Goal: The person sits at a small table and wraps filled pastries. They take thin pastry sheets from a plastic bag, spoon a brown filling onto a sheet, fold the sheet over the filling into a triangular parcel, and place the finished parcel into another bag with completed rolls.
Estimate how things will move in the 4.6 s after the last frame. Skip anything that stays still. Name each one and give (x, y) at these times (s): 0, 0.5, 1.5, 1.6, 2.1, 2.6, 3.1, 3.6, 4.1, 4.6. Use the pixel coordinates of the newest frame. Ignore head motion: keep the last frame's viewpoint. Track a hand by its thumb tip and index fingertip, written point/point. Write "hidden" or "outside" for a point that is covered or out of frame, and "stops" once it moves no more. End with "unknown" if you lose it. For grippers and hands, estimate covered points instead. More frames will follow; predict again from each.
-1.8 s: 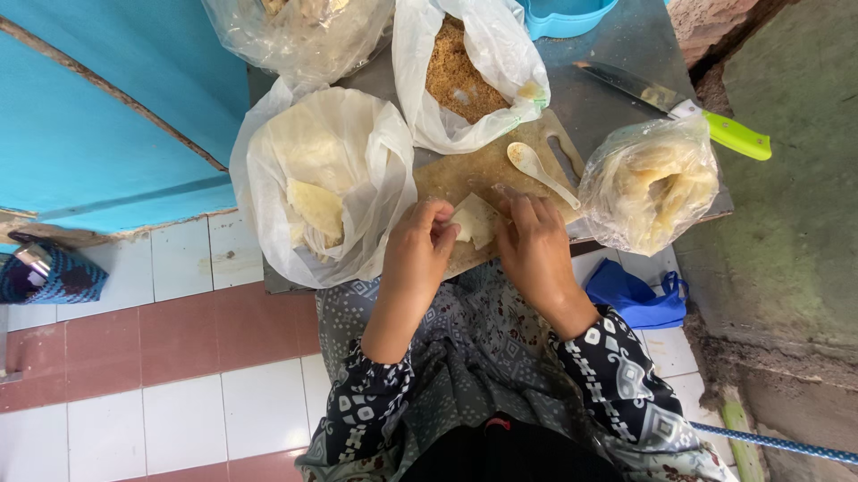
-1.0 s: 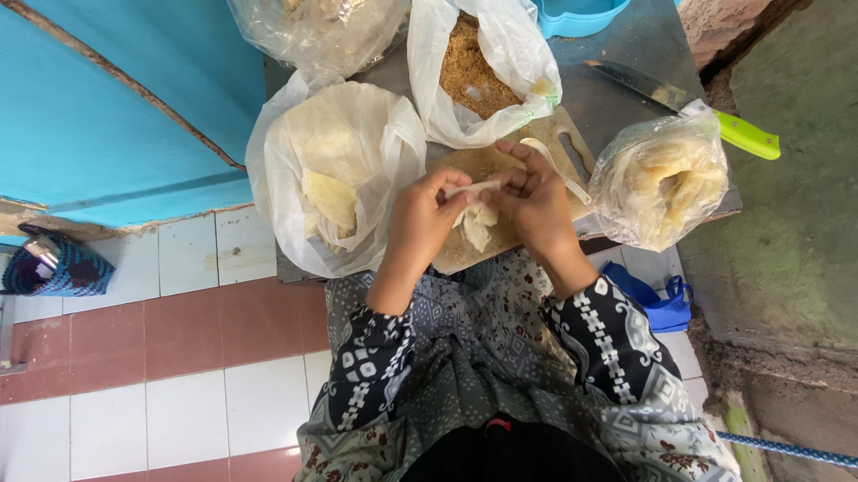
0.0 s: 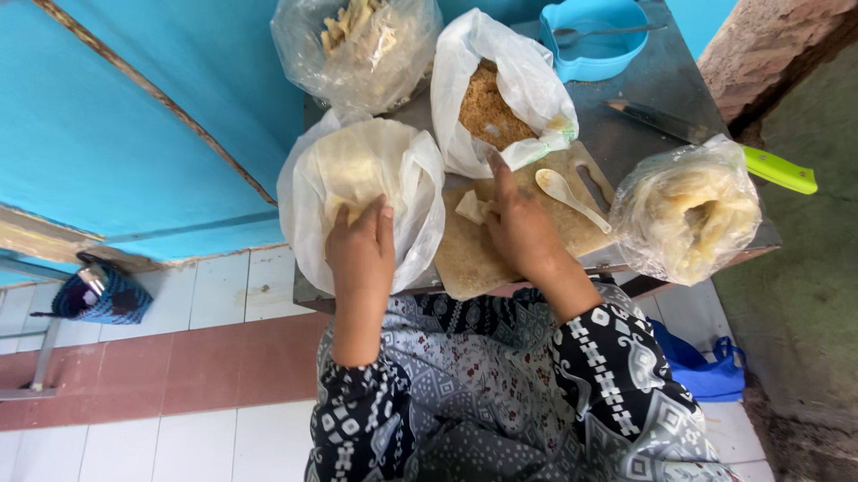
thin pastry sheet: (473, 208) (479, 207) (514, 203) (504, 192) (504, 192) (504, 192) (504, 192) (518, 200) (512, 206) (503, 204)
small torn pastry piece: hidden hidden (577, 205) (553, 211) (510, 223) (512, 224) (509, 235) stops
left hand: (386, 203)/(383, 193) (474, 199)/(466, 192) (493, 247)/(504, 217) (504, 240)/(506, 199) (489, 220)/(493, 219) (499, 225)/(505, 216) (495, 232)/(481, 216) (496, 263)/(500, 229) (498, 280)/(504, 232) (509, 277)/(499, 233)
right hand: (491, 212)/(498, 150) (488, 214)/(481, 143) (577, 190)/(592, 140) (561, 194)/(569, 143) (532, 208)/(549, 169) (531, 219)/(538, 168) (525, 223)/(526, 182) (690, 228)/(677, 200) (697, 236)/(677, 217) (658, 253)/(631, 228)

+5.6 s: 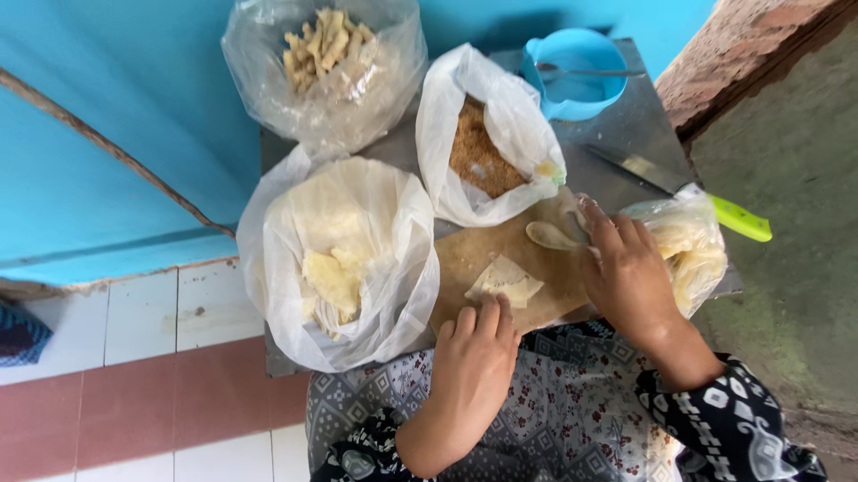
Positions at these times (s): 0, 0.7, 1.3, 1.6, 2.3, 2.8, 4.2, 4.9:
white plastic spoon: (558, 238) (498, 162) (525, 183) (550, 208) (507, 294) (568, 241) stops
thin pastry sheet: (504, 283) (520, 279) (515, 282) (521, 283) (514, 281) (520, 285) (512, 274) (515, 279)
left hand: (511, 335)/(500, 295) (499, 310)/(507, 293) (497, 301)/(474, 286) (496, 296)/(489, 276) (487, 297)/(476, 272) (498, 293)/(487, 270) (510, 313)/(501, 298) (504, 283)/(496, 277)
right hand: (585, 254)/(583, 204) (525, 155)/(525, 100) (554, 176)/(572, 131) (583, 208)/(602, 161) (552, 333)/(526, 297) (596, 252)/(606, 224) (532, 302)/(526, 265) (517, 281)/(533, 237)

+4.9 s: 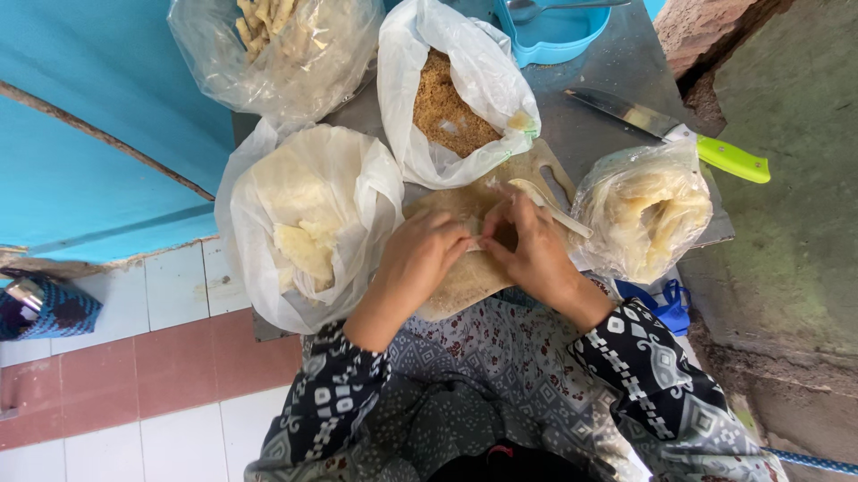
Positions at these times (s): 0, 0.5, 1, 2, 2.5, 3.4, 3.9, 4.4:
thin pastry sheet: (476, 240) (473, 232) (471, 233) (471, 221) (449, 208) hidden hidden hidden
thin pastry sheet: hidden hidden hidden hidden hidden (266, 243) (292, 263) (317, 253)
left hand: (467, 244)/(460, 239) (464, 236)/(453, 237) (455, 252)/(456, 239) (466, 238)/(455, 187) (255, 300)/(222, 255) (271, 257)/(273, 248) (283, 262)/(280, 252) (315, 260)/(307, 244)
right hand: (484, 241)/(497, 196) (484, 233)/(498, 181) (487, 251)/(477, 211) (481, 233)/(481, 186) (459, 209)/(448, 160) (280, 267)/(262, 199) (318, 237)/(323, 184) (330, 252)/(337, 174)

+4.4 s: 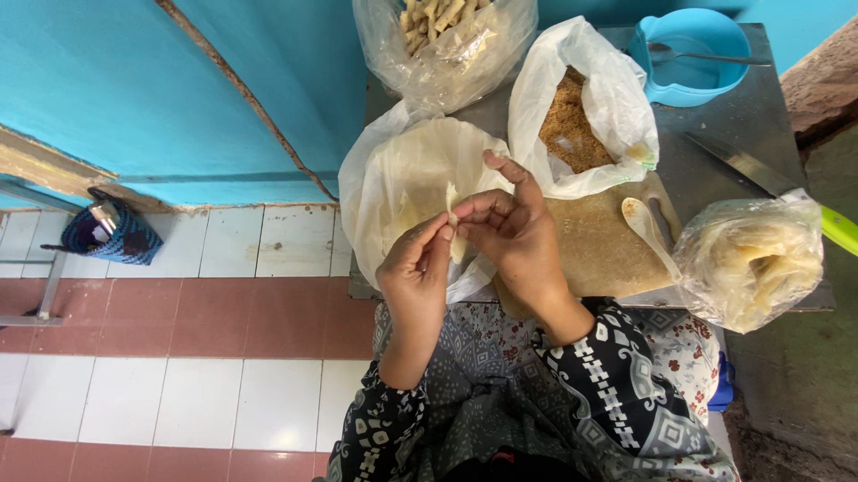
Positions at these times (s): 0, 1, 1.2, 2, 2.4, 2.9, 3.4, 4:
thin pastry sheet: (453, 225) (389, 240) (409, 240) (664, 244) (664, 246) (611, 260) (574, 270) (570, 270)
thin pastry sheet: (429, 222) (421, 210) (439, 199) stops
left hand: (448, 231)/(444, 215) (380, 249)/(366, 208) (405, 255)/(367, 210) (604, 252)/(593, 228) (633, 241)/(624, 229) (586, 249)/(580, 236) (540, 264)/(539, 245) (538, 267)/(534, 257)
right hand: (465, 227)/(490, 159) (455, 216)/(460, 188) (460, 245)/(469, 195) (780, 280)/(809, 254) (822, 309)/(840, 280) (760, 296)/(741, 272) (708, 306)/(683, 284) (634, 294)/(593, 251)

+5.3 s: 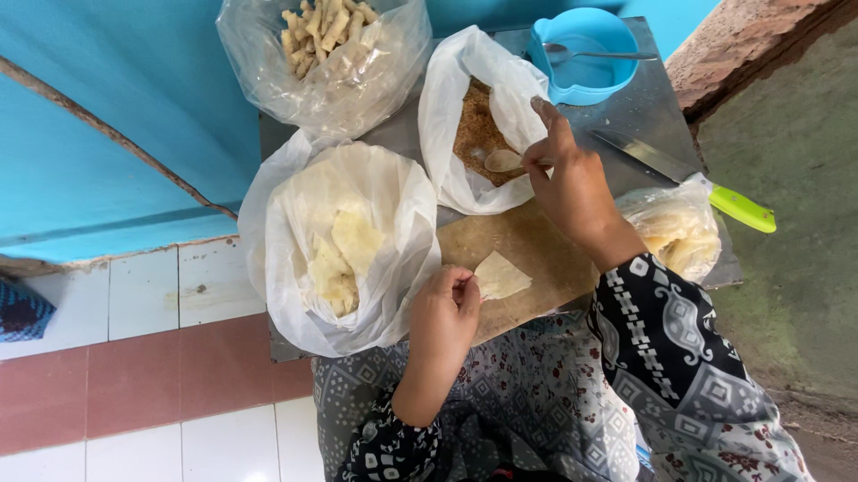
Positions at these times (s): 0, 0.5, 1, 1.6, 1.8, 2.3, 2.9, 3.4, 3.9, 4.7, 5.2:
white plastic spoon: (511, 161) (509, 157) (515, 168) (529, 265) (525, 277) (508, 275) (565, 235) (571, 242) stops
left hand: (475, 280)/(470, 279) (474, 283)/(469, 278) (477, 278)/(473, 274) (473, 284)/(471, 276) (473, 283)/(473, 276) (474, 285)/(473, 275) (487, 287)/(486, 267) (491, 293)/(491, 273) (492, 287)/(491, 274) (497, 306)/(498, 284) (498, 283)/(494, 276)
right hand: (534, 167)/(539, 102) (538, 164)/(559, 124) (539, 167)/(561, 135) (572, 274)/(587, 244) (562, 296)/(580, 265) (541, 347)/(520, 323) (576, 257)/(588, 238) (523, 287)/(535, 264) (505, 281)/(510, 234) (512, 297)/(509, 265) (512, 283)/(529, 261)

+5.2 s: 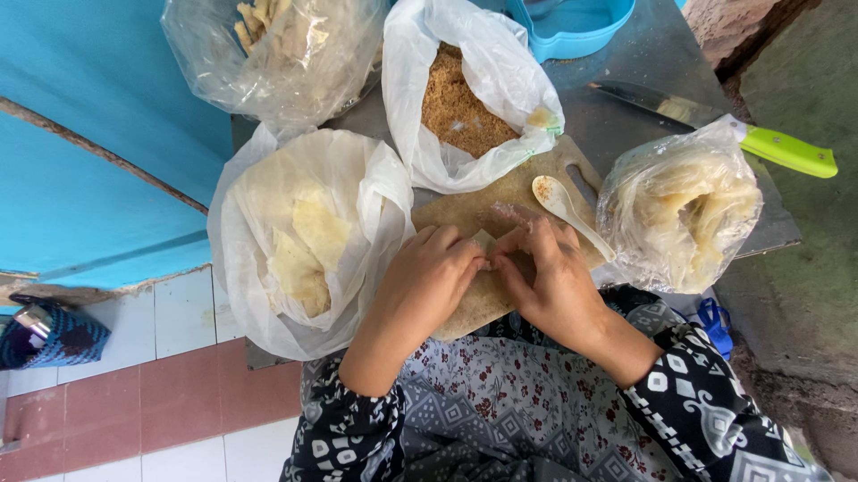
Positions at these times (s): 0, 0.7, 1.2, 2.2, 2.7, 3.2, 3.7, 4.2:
thin pastry sheet: (484, 248) (477, 253) (476, 249) (467, 239) (462, 232) hidden hidden hidden
thin pastry sheet: (322, 230) (322, 230) (322, 230) (322, 230) (322, 230) (322, 230) (311, 235) (410, 258)
left hand: (478, 265)/(474, 258) (469, 274)/(463, 261) (470, 247)/(460, 243) (438, 260)/(440, 205) (232, 319)/(187, 293) (222, 359)/(192, 338) (253, 271)/(234, 256) (390, 264)/(393, 244)
right hand: (498, 265)/(512, 236) (488, 275)/(486, 232) (484, 248)/(490, 210) (488, 256)/(478, 205) (480, 239)/(469, 182) outside (312, 229)/(286, 136) (428, 280)/(430, 156)

